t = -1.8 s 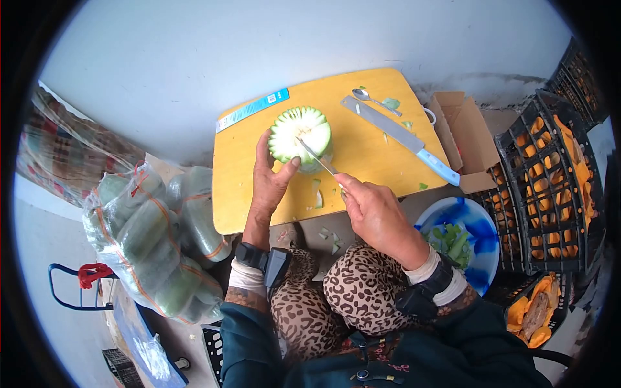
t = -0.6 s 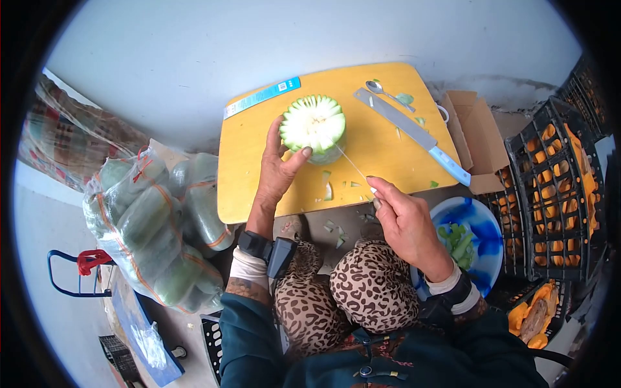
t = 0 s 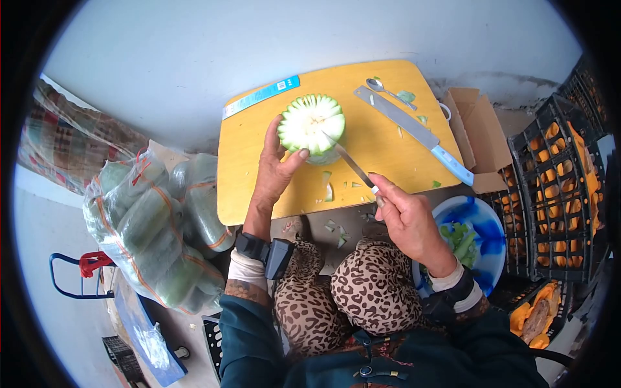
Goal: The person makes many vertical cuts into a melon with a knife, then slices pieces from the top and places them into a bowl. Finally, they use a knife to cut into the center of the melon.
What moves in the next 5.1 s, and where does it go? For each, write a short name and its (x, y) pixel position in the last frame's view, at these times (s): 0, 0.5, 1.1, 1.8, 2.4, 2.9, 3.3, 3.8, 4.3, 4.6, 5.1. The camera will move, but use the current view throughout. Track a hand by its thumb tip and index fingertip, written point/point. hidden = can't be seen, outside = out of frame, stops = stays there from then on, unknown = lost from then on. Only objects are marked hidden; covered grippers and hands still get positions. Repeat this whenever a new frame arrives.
small narrow knife: (359, 172) (346, 164) (341, 197) (363, 177) (362, 177) (352, 176) (351, 179) (352, 177) (348, 173) (346, 172) (343, 169)
thin pale melon sliver: hidden hidden hidden hidden (278, 174) (233, 199) stops
left hand: (307, 150)/(281, 116) (308, 151)/(282, 116) (304, 149)/(280, 115) (319, 157)/(315, 133) (258, 129)/(260, 122) (310, 155)/(277, 120) (306, 154)/(277, 122) (305, 153)/(277, 116) (307, 152)/(274, 120) (309, 154)/(278, 122) (309, 153)/(279, 121)
right hand: (385, 203)/(374, 176) (369, 206)/(364, 176) (371, 222)/(357, 198) (385, 211)/(378, 183) (381, 210)/(376, 186) (375, 213)/(370, 188) (373, 215)/(368, 190) (374, 215)/(369, 190) (376, 218)/(367, 190) (376, 223)/(367, 193) (372, 217)/(365, 187)

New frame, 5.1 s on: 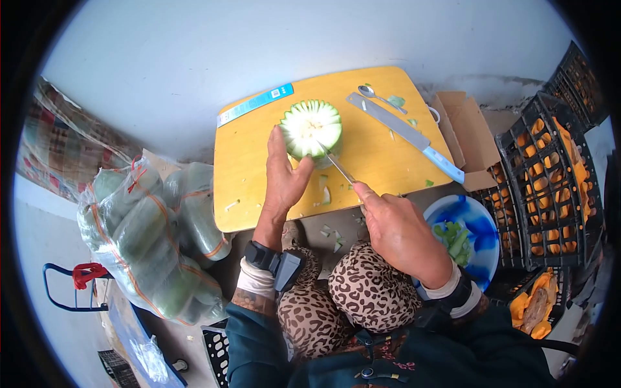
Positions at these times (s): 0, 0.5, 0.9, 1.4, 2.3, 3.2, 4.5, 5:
small narrow knife: (342, 170) (342, 167) (350, 174) (349, 175) (342, 171) (335, 156) (352, 172) (344, 169)
right hand: (371, 214)/(363, 186) (374, 204)/(362, 179) (374, 211)/(366, 184) (372, 213)/(364, 185) (367, 219)/(359, 189) (355, 194)/(351, 168) (372, 205)/(366, 181) (362, 209)/(359, 181)

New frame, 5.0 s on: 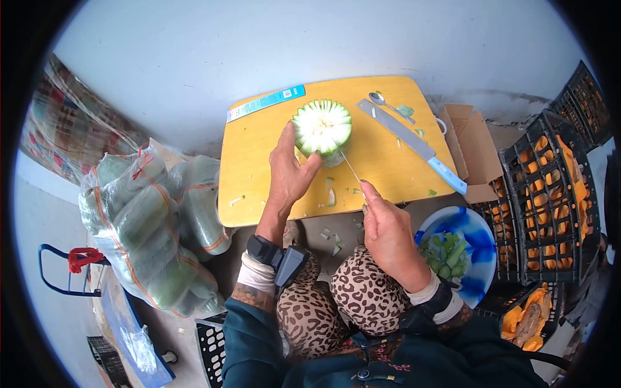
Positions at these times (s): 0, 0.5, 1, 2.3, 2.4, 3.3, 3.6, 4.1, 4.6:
small narrow knife: (353, 172) (350, 161) (363, 183) (356, 173) (356, 171) (353, 168) (351, 166) (343, 154) (344, 158)
right hand: (367, 212)/(366, 184) (369, 191)/(364, 171) (390, 201)/(375, 185) (378, 207)/(371, 183) (377, 208)/(371, 186) (378, 213)/(371, 185) (376, 209)/(369, 184) (367, 190)/(362, 169) (367, 195)/(361, 172)

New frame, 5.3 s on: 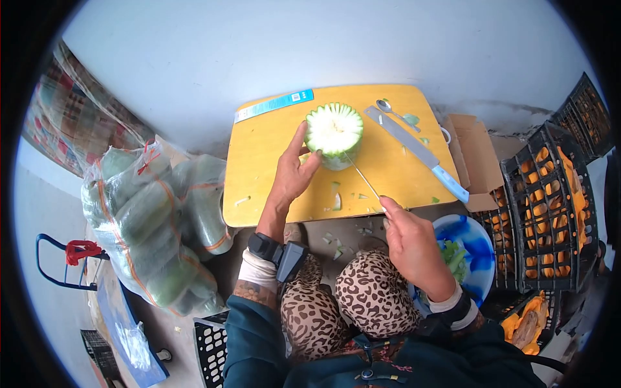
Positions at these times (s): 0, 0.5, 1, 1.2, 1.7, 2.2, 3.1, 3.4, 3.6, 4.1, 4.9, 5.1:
small narrow knife: (371, 186) (372, 180) (369, 176) (368, 174) (365, 172) (366, 169) (368, 172) (368, 172) (368, 172) (363, 167) (359, 192) (377, 195)
right hand: (387, 226)/(384, 200) (389, 214)/(384, 190) (390, 212)/(385, 190) (387, 210)/(384, 188) (379, 205)/(377, 183) (385, 202)/(379, 180) (386, 208)/(383, 186) (386, 203)/(381, 182) (385, 203)/(380, 182) (375, 202)/(375, 177) (384, 224)/(377, 202) (395, 226)/(390, 204)

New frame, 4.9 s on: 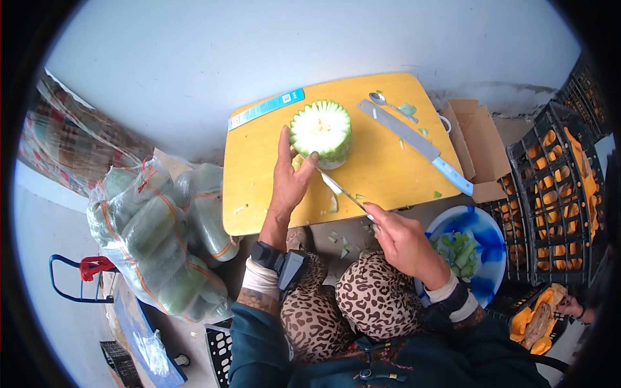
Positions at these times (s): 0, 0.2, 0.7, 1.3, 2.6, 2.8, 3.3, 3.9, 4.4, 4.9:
small narrow knife: (349, 196) (369, 197) (367, 174) (359, 176) (352, 169) (351, 167) (349, 167) (346, 167) (345, 164) (337, 149)
left hand: (315, 156)/(285, 128) (314, 155)/(286, 130) (330, 185)/(313, 183) (321, 158)/(289, 127) (320, 158)/(290, 129) (320, 158)/(291, 129) (322, 158)/(291, 129) (323, 157)/(290, 131) (324, 155)/(289, 131) (321, 147)/(291, 128)
right hand: (378, 228)/(368, 206) (391, 229)/(384, 207) (382, 212)/(381, 188) (377, 207)/(373, 185) (375, 215)/(371, 184) (373, 211)/(369, 182) (374, 208)/(368, 185) (370, 205)/(364, 185) (368, 193)/(363, 173) (356, 176)/(353, 159)

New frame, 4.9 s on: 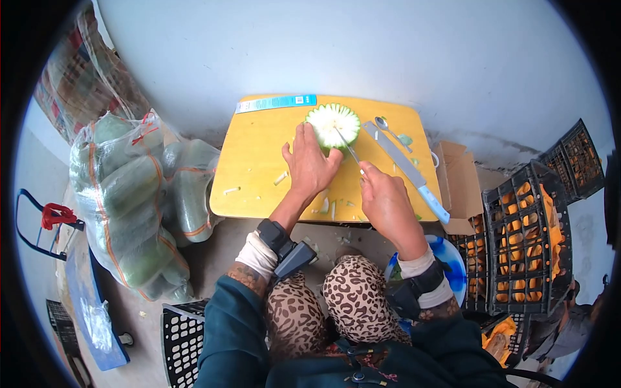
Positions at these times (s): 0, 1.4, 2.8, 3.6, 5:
small narrow knife: (353, 154) (384, 194) (353, 154) (363, 165) (370, 164)
left hand: (333, 150)/(310, 127) (329, 141)/(304, 117) (320, 142)/(306, 115) (322, 141)/(304, 115) (327, 139)/(306, 113)
right hand: (365, 181)/(364, 166) (387, 204)/(385, 190) (360, 178)/(361, 161) (373, 184)/(368, 170) (383, 184)/(375, 173)

